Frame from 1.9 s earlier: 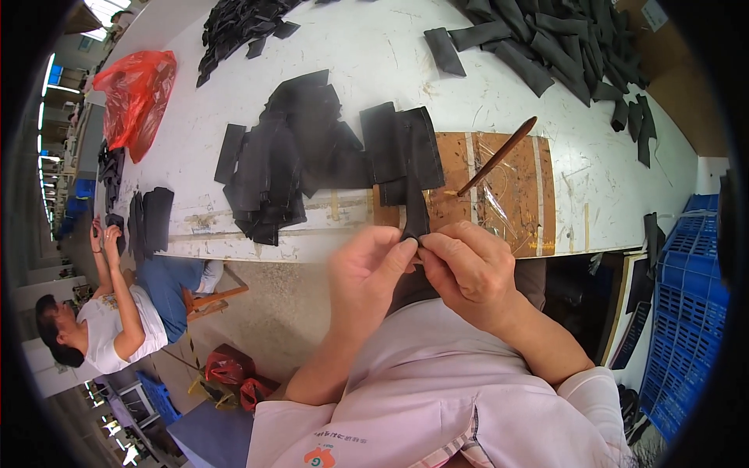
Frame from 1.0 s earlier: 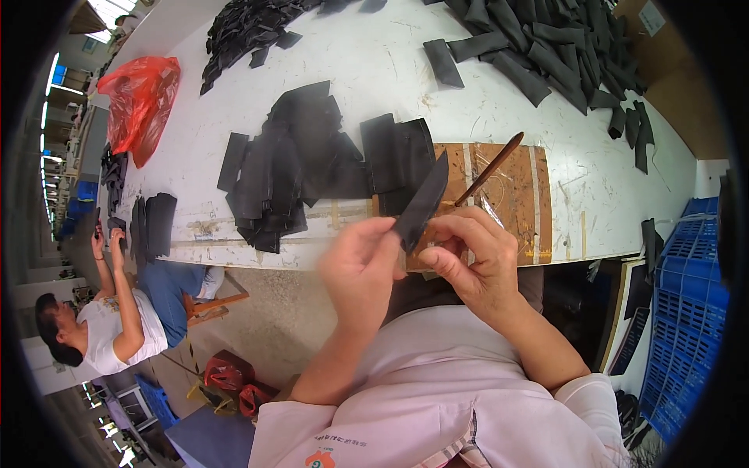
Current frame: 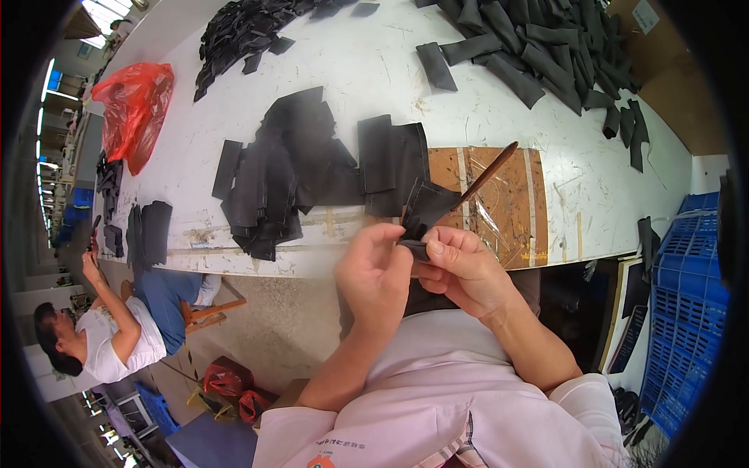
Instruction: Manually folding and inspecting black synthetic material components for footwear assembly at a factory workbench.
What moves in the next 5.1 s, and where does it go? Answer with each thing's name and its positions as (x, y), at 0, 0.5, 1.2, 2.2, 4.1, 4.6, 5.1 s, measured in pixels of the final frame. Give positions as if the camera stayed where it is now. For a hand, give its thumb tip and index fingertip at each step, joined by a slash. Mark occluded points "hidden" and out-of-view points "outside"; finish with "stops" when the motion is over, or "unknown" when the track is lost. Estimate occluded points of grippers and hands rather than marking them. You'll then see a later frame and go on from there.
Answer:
black stitched fabric sleeve: (425, 216) (434, 252) (495, 328) (486, 175) (597, 22) hidden hidden
black stitched fabric sleeve: (376, 153) (376, 153) (376, 153) (376, 153) (376, 153) (369, 146) (411, 192)
left hand: (405, 246)/(393, 225) (438, 272)/(432, 231) (473, 302)/(475, 225) (469, 181)/(471, 142) (395, 194)/(395, 164) (369, 187)/(370, 172) (416, 229)/(414, 223)
right hand: (431, 245)/(431, 253) (453, 246)/(454, 253) (533, 261)/(524, 276) (487, 176)/(482, 178) (573, 55)/(522, 81) (495, 210)/(474, 236) (438, 234)/(445, 213)

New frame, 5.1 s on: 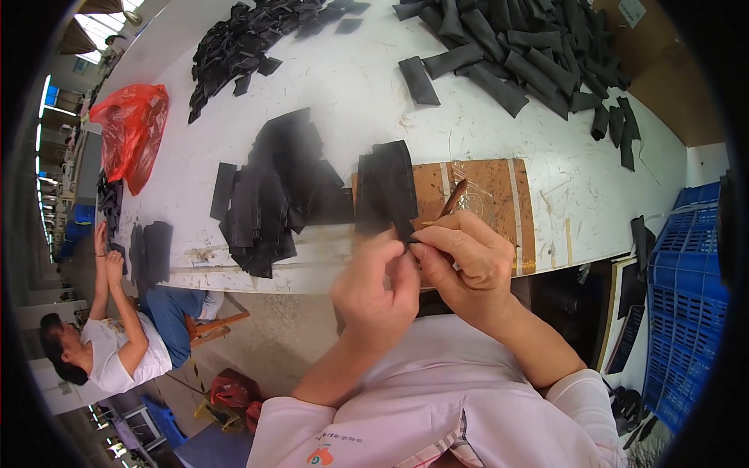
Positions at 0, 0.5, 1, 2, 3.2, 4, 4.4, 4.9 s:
black stitched fabric sleeve: (392, 213) (393, 237) (427, 308) (454, 193) (440, 193) (460, 190) (448, 193) (440, 204)
left hand: (399, 248)/(396, 243) (404, 272)/(396, 246) (404, 293)/(403, 257) (402, 188)/(433, 143) (401, 206)/(402, 198) (471, 206)/(462, 188) (388, 194)/(416, 174) (382, 192)/(400, 185)
right hand: (419, 252)/(424, 233) (424, 265)/(428, 257) (429, 259)/(433, 269) (455, 159)/(455, 194) (437, 224)/(470, 214) (444, 220)/(452, 216) (445, 226)/(465, 213) (436, 230)/(468, 232)

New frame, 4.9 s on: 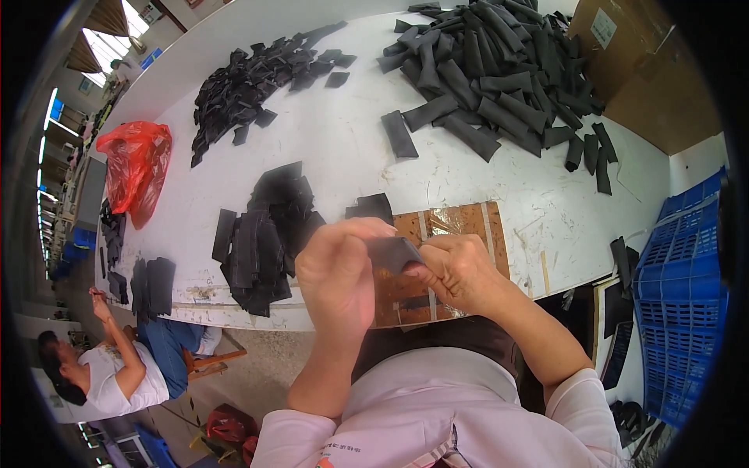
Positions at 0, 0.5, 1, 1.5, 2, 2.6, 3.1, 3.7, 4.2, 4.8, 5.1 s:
black stitched fabric sleeve: (393, 254) (434, 106) hidden hidden hidden hidden hidden hidden hidden hidden hidden
black stitched fabric sleeve: hidden (357, 230) (404, 252) (392, 265) (416, 289) (409, 291) (393, 269) (401, 226) (423, 251) (393, 240) (423, 237)
left hand: (355, 243)/(371, 236) (364, 280)/(363, 258) (387, 286)/(388, 281) (397, 301)/(394, 281) (403, 308)/(403, 291) (403, 290)/(400, 276) (344, 266)/(397, 204) (377, 221)/(403, 200) (408, 259)/(392, 218) (379, 261)/(381, 257) (433, 250)/(426, 233)
right hand: (410, 271)/(439, 271) (462, 199)/(454, 225) (397, 296)/(405, 285) (414, 292)/(413, 286) (423, 284)/(424, 292) (423, 285)/(429, 283) (420, 239)/(426, 249) (411, 214)/(417, 243) (412, 233)/(417, 249) (415, 264)/(436, 249) (420, 262)/(439, 255)

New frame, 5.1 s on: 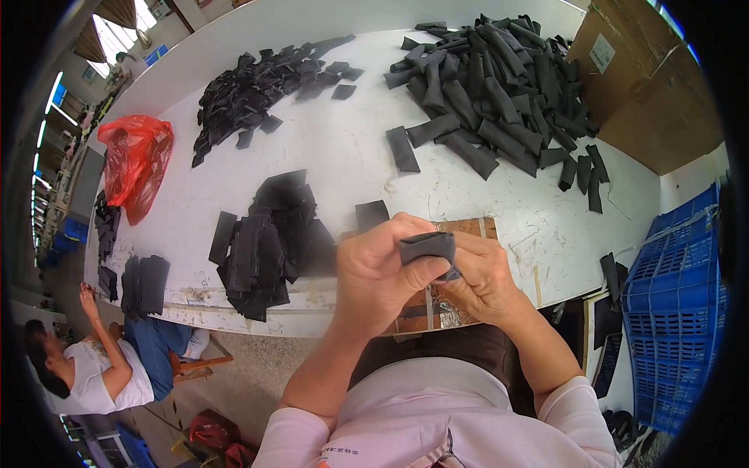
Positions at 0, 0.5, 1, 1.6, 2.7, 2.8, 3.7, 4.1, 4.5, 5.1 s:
black stitched fabric sleeve: (428, 249) (433, 252) (406, 256) (538, 90) hidden hidden hidden hidden hidden hidden
black stitched fabric sleeve: (372, 216) (372, 216) (372, 216) (372, 216) (397, 267) (393, 268) (402, 267) (463, 368) (451, 338) (431, 334)
left hand: (441, 260)/(435, 245) (444, 256)/(439, 242) (364, 240)/(380, 244) (351, 193)/(341, 191) (354, 236)/(353, 228) (351, 237)/(351, 230) (350, 241)/(341, 234) (406, 344)/(418, 338) (415, 330)/(400, 301) (415, 332)/(418, 333)
right hand: (423, 273)/(441, 267) (423, 274)/(432, 266) (414, 274)/(424, 269) (510, 133)/(470, 162) unknown

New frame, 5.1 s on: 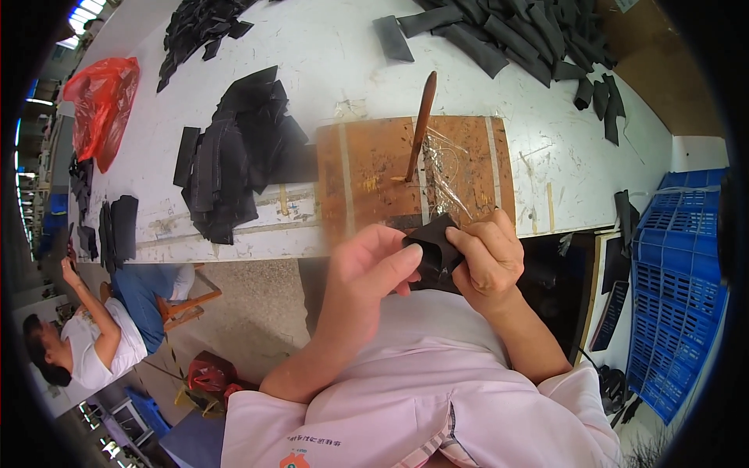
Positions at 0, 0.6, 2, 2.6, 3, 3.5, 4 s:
black stitched fabric sleeve: (433, 249) (421, 196) (430, 207) (405, 142) (400, 145) (387, 129) (428, 147)
left hand: (409, 247)/(413, 249) (411, 235)/(410, 226) (412, 187)/(407, 171) (366, 120)/(396, 94) (365, 136)/(388, 114) (382, 133)/(384, 119) (458, 149)/(448, 130)
right hand: (457, 252)/(454, 231) (431, 237)/(430, 220) (447, 183)/(460, 188) (422, 100)/(426, 135) (413, 117)/(419, 145) (405, 172)/(438, 137) (414, 168)/(429, 168)

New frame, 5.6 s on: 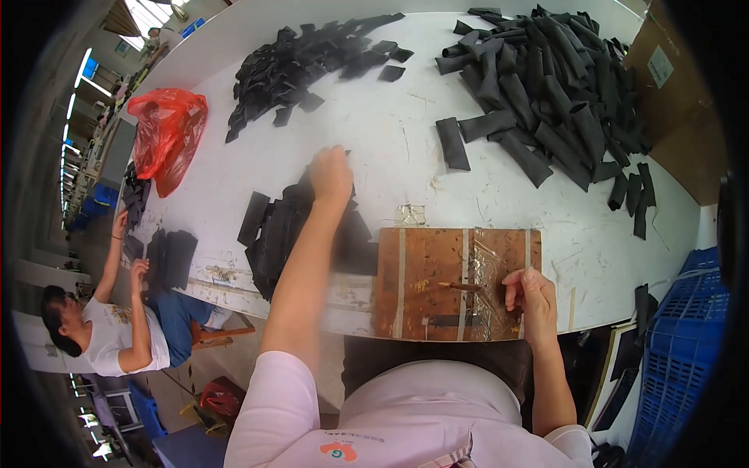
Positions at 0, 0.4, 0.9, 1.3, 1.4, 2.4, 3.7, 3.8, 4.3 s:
small stack of black fabric sleeves: (311, 183) (418, 250) stops
black stitched fabric sleeve: hidden hidden hidden (427, 312) (429, 317) (441, 306) (449, 310) stops
left hand: (339, 163)/(339, 161) (429, 296)/(436, 272) (406, 294)/(409, 278) (417, 343)/(424, 345) (415, 350)/(419, 349) (407, 347)/(411, 335) (409, 346)/(409, 337) (408, 345)/(409, 337) (402, 344)/(406, 336)
right hand: (531, 269)/(507, 286) (521, 271)/(502, 286) (522, 279)/(503, 292) (438, 312)/(430, 315) (438, 304)/(430, 300) (433, 304)/(431, 294) (430, 312)/(426, 310) stops

